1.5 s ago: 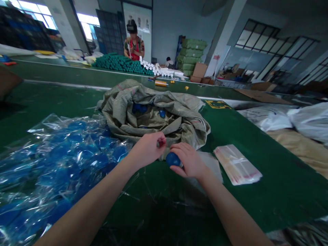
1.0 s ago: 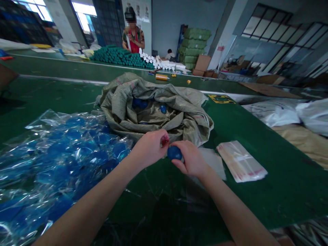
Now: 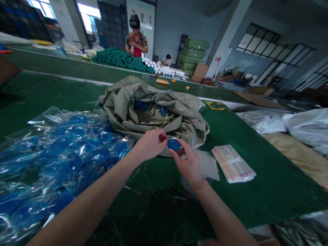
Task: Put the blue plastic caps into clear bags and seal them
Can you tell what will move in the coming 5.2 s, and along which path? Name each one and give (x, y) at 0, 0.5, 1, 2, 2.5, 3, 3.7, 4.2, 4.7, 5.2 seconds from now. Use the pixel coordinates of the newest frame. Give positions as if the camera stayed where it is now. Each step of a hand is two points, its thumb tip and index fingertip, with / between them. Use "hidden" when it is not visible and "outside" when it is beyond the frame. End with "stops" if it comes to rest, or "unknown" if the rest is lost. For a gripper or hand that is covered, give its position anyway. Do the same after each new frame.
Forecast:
left hand: (169, 139)/(166, 142) (168, 141)/(167, 143) (168, 141)/(166, 142) (170, 142)/(170, 143) (171, 144)/(171, 146) (172, 143)/(169, 145) (167, 146)/(163, 150) (172, 145)/(162, 149) (172, 148)/(169, 154) (172, 148)/(168, 153)
right hand: (170, 151)/(175, 140) (169, 156)/(173, 145) (172, 151)/(175, 142) (174, 149)/(174, 140) (175, 150)/(171, 142) (172, 150)/(170, 141) (172, 150)/(173, 141) (174, 148)/(176, 140) (174, 144)/(177, 145) (175, 147)/(177, 147)

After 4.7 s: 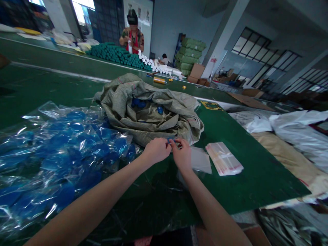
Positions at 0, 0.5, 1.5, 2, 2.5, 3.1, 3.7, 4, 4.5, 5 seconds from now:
blue plastic cap: (171, 141) (171, 142) (169, 144) (165, 147) (159, 150) (165, 150) (168, 153) (164, 151) stops
clear plastic bag: (171, 143) (171, 143) (169, 142) (168, 142) (162, 146) (165, 145) (167, 148) (165, 145) stops
left hand: (170, 144)/(167, 149) (170, 144)/(166, 148) (163, 138)/(160, 144) (164, 135)/(161, 142) (162, 137)/(158, 143) (165, 134)/(162, 137) (164, 137)/(159, 141) (163, 136)/(161, 140) (164, 135)/(161, 140) (161, 132)/(159, 138)
right hand: (172, 140)/(174, 141) (172, 143)/(174, 143) (174, 137)/(174, 140) (172, 135)/(173, 138) (168, 139)/(169, 142) (171, 139)/(172, 138) (179, 138)/(177, 137) (174, 136)/(173, 135) stops

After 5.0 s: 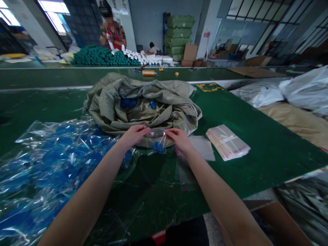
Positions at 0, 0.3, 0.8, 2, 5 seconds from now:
left hand: (151, 128)/(151, 135) (150, 127)/(150, 126) (163, 132)/(165, 131) (163, 133)/(163, 132) unknown

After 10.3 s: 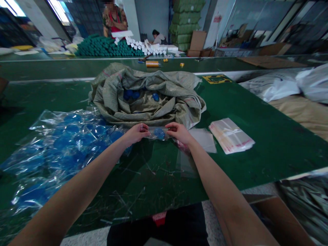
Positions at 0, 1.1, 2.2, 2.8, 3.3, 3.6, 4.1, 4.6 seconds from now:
blue plastic cap: (159, 134) (160, 134) (159, 134) (159, 134) (159, 133) (159, 131) (159, 131) (159, 127)
left hand: (153, 134)/(149, 130) (152, 134)/(149, 130) (152, 135)/(152, 133) (155, 136)/(152, 136) (154, 133)/(150, 134) (154, 132)/(150, 132) (153, 130)/(150, 130) (154, 129)/(151, 129)

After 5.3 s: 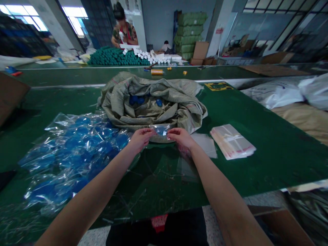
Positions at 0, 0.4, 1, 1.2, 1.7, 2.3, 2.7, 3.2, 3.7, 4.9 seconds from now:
blue plastic cap: (161, 131) (162, 130) (162, 131) (163, 130) (165, 132) (164, 131) (165, 131) (140, 127) (120, 140) (120, 140)
clear plastic bag: (160, 133) (161, 133) (162, 132) (162, 132) (163, 133) (163, 133) (164, 133) (140, 129) (121, 141) (121, 141)
blue plastic cap: (159, 103) (159, 103) (159, 103) (159, 103) (159, 103) (159, 103) (159, 103) (159, 103) (159, 103) (151, 156)
left hand: (157, 133)/(154, 133) (156, 133)/(154, 132) (157, 133)/(154, 133) (158, 134)/(155, 133) (161, 134)/(156, 135) (158, 131)/(155, 134) (159, 133)/(156, 135) (133, 127)/(131, 130) (170, 148)/(174, 146) (148, 161)/(151, 152)
right hand: (167, 136)/(168, 134) (168, 135)/(168, 134) (169, 133)/(169, 133) (169, 132)/(169, 132) (170, 129)/(170, 130) (171, 128)/(170, 130) (170, 129)/(171, 131) (176, 123)/(173, 128) (187, 107)/(184, 118) (189, 144)/(192, 143)

